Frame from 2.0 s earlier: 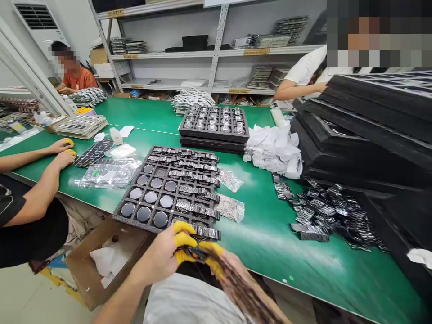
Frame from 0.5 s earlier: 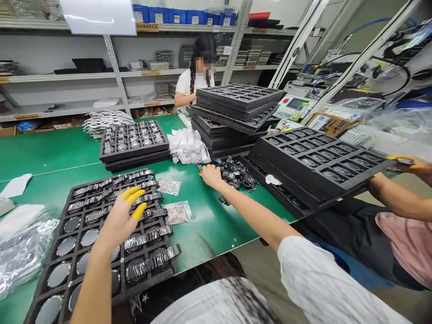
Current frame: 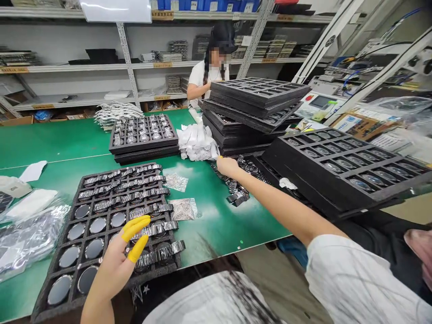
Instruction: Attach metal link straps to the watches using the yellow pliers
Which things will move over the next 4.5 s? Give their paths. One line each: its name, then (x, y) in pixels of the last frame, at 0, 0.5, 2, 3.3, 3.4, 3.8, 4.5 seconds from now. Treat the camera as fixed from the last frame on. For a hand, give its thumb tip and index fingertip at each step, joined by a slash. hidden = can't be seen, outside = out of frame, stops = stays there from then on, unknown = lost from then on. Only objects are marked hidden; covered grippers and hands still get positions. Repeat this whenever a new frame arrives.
black metal link strap: (217, 165) (230, 204) (190, 264) (200, 283) (210, 275) (220, 239) (190, 254)
round watch case: (82, 212) (82, 212) (82, 212) (82, 212) (82, 212) (83, 214) (171, 243)
left hand: (144, 238)/(148, 221) (191, 262)/(184, 229) (191, 259)/(197, 253) (198, 273)/(204, 260) (177, 263)/(175, 242) (94, 211)/(91, 212) (175, 243)/(173, 232)
right hand: (213, 169)/(217, 164) (209, 188)/(209, 185) (202, 200)/(204, 202) (214, 273)/(207, 272) (228, 260)/(221, 258) (223, 227)/(220, 230) (189, 247)/(188, 260)

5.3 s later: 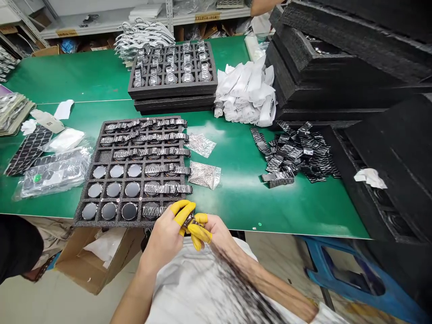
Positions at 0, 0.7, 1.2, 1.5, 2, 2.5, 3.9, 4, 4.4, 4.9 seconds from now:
black metal link strap: (197, 229) (191, 232) (175, 236) (187, 232) (182, 224) (195, 223) (190, 236) stops
round watch case: (188, 221) (183, 226) (155, 235) (184, 238) (176, 236) (185, 233) (181, 230) (183, 229) (184, 226) (180, 220)
left hand: (185, 224)/(193, 205) (188, 232)/(197, 215) (161, 228)/(152, 223) (191, 234)/(185, 224) (186, 233)/(181, 217) (195, 235)/(192, 214) (178, 231)/(191, 213) (177, 231)/(194, 213) (179, 231)/(195, 214) (188, 238)/(198, 218)
right hand: (187, 227)/(192, 235) (190, 224)/(192, 234) (187, 236)/(188, 238) (202, 204)/(199, 203) (216, 173)/(218, 176) unknown

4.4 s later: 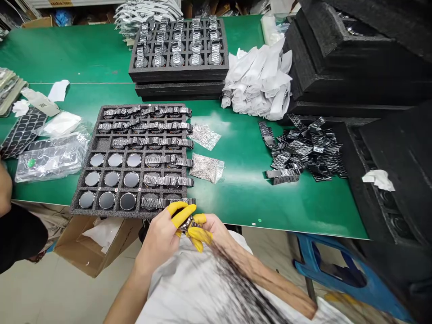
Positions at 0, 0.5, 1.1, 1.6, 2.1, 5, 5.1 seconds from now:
black metal link strap: (192, 226) (190, 227) (190, 228) (183, 222) (173, 215) (100, 142) (100, 142)
round watch case: (185, 221) (181, 216) (181, 217) (171, 222) (164, 210) (98, 143) (98, 143)
black metal link strap: (283, 175) (283, 175) (283, 175) (283, 175) (283, 175) (186, 267) (185, 250)
left hand: (178, 224)/(196, 207) (188, 231)/(198, 212) (184, 231)/(195, 214) (170, 225)/(172, 211) (158, 207)/(163, 188) (199, 283)/(196, 275) (189, 259)/(191, 254)
right hand: (187, 231)/(191, 238) (192, 222)/(188, 230) (192, 223)/(185, 230) (182, 229)/(176, 217) (192, 235)/(187, 227) (224, 170)/(221, 168) (225, 167)/(223, 169)

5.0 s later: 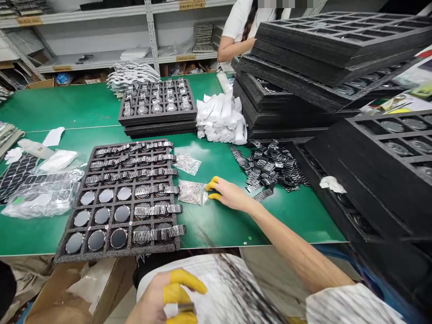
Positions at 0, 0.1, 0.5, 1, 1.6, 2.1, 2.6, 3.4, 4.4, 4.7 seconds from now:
black metal link strap: (186, 309) (183, 288) (176, 270) (187, 271) (189, 274) (237, 235) (218, 238) (190, 249) (180, 263) (172, 265)
round watch case: (124, 193) (124, 193) (124, 193) (124, 193) (124, 193) (120, 196) (118, 195) (179, 244) (152, 263) (148, 270)
left hand: (195, 322)/(192, 313) (183, 293)/(186, 289) (174, 249)/(181, 250) (184, 245)/(191, 252) (193, 257)/(211, 262) (120, 199)/(123, 192) (127, 192)/(124, 193) (173, 248)/(186, 229) (160, 252)/(155, 247) (157, 263)/(145, 256)
right hand: (210, 194)/(207, 192) (211, 190)/(209, 192) (216, 197)/(211, 197) (193, 252)/(189, 246) (194, 264)/(182, 246) (235, 241)/(230, 243) (209, 232)/(207, 240) (177, 252)/(184, 260) (176, 276)/(176, 268) (180, 270)/(181, 262)

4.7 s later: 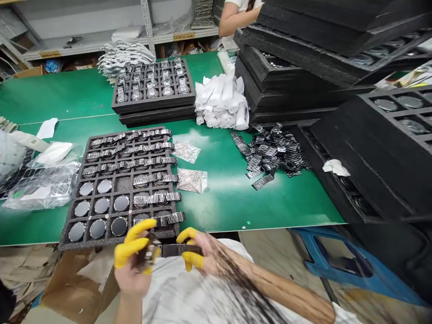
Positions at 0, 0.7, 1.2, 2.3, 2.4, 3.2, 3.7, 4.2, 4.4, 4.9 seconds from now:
black metal link strap: (172, 250) (175, 239) (176, 232) (187, 232) (186, 230) (187, 243) (187, 240) (185, 237) (184, 238) (184, 243)
round watch case: (146, 256) (166, 250) (169, 241) (177, 244) (176, 243) (179, 253) (179, 236) (177, 234) stops
left hand: (155, 249)/(144, 243) (175, 247)/(170, 230) (182, 237)/(176, 222) (189, 242)/(183, 221) (186, 242)/(181, 220) (191, 247)/(190, 227) (170, 239)/(187, 221) (172, 239)/(184, 219) (177, 242)/(184, 219) (181, 246)/(188, 227)
right hand: (179, 254)/(180, 247) (198, 181)/(197, 184) (198, 207)/(203, 214) (196, 230)/(190, 231) (194, 228)/(188, 230) (197, 232)/(195, 231) (184, 245)/(187, 255) (184, 236)/(185, 246) (184, 232)/(184, 242) (181, 240)/(184, 247)

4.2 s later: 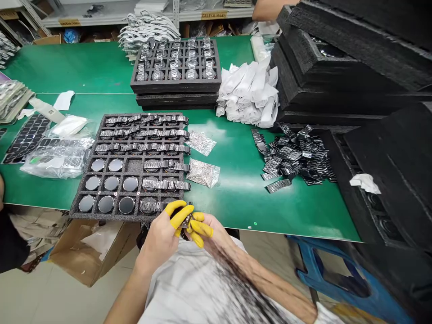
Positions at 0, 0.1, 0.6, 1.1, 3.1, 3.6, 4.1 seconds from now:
black metal link strap: (192, 225) (191, 225) (191, 230) (179, 226) (136, 164) stops
round watch case: (185, 221) (183, 218) (183, 221) (167, 222) (132, 165) stops
left hand: (177, 225)/(193, 207) (182, 228)/(193, 207) (187, 232)/(196, 216) (167, 229)/(168, 207) unknown
right hand: (192, 223)/(190, 233) (193, 220)/(190, 229) (189, 226)/(189, 233) (175, 238)/(169, 212) (273, 148)/(271, 149) (290, 128)/(279, 141) (275, 137)/(273, 140)

